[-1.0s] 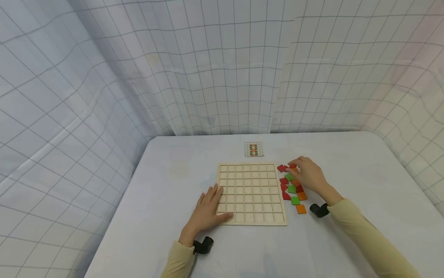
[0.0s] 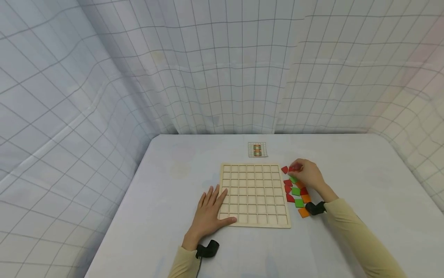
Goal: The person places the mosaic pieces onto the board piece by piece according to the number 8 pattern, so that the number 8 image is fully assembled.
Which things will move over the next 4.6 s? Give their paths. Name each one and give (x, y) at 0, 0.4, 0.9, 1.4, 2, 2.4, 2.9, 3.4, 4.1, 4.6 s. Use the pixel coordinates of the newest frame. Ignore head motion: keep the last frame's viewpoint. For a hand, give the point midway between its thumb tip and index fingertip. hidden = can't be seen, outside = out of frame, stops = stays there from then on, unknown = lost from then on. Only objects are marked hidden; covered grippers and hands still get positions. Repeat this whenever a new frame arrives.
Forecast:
red quarter-circle tile: (292, 168) (292, 163) (265, 167) (248, 173) (243, 176) stops
right hand: (283, 171) (282, 165) (257, 167) (242, 172) (236, 174) (235, 174) (237, 174) (253, 171) (295, 173) (295, 174)

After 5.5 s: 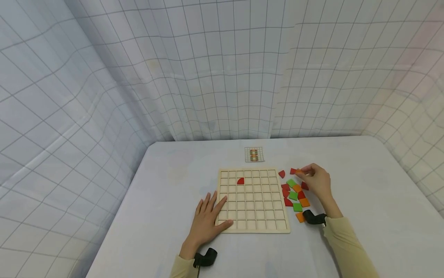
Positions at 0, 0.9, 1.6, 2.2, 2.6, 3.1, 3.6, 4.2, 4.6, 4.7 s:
orange square tile: (298, 171) (264, 178) (250, 180) stops
right hand: (292, 173) (258, 180) (243, 180) (240, 180) (242, 180) (269, 170) (275, 171) stops

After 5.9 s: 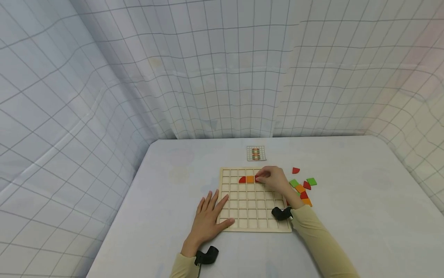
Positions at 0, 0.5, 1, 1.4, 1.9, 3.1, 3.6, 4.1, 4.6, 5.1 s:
green square tile: (293, 182) (293, 182) (293, 182) (293, 182) (293, 182) (293, 182) (293, 182) (294, 182) (287, 178) (256, 185)
right hand: (249, 178) (249, 179) (249, 181) (256, 179) (284, 179) (286, 182) (286, 182) (286, 182) (280, 179) (250, 185)

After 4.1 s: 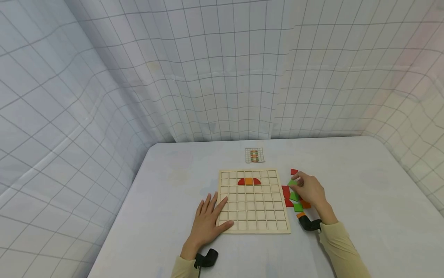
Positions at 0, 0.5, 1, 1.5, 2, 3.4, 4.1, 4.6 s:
green square tile: (293, 183) (285, 179) (255, 186) (241, 188) stops
right hand: (284, 183) (278, 180) (249, 186) (236, 188) (235, 189) (272, 183) (278, 188) (280, 188)

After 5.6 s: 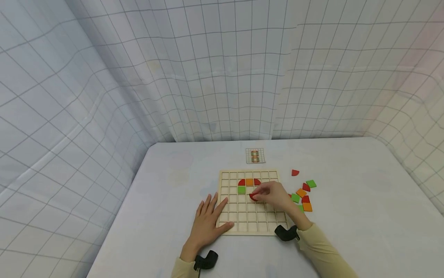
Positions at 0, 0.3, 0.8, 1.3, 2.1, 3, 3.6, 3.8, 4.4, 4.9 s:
red quarter-circle tile: (253, 197) (243, 198) stops
right hand: (246, 196) (237, 198) (235, 198) (235, 200) (233, 199) (241, 195) (277, 183) (289, 187) (293, 194) (294, 195)

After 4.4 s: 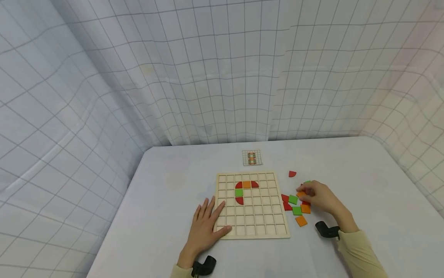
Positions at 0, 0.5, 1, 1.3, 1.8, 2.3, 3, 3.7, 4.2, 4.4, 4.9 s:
orange square tile: (300, 194) (302, 193) (300, 193) (298, 191) (271, 191) (250, 196) (248, 201) stops
right hand: (290, 195) (292, 196) (292, 196) (289, 192) (263, 190) (243, 194) (241, 199) (266, 189) (279, 196) (280, 197) (285, 198)

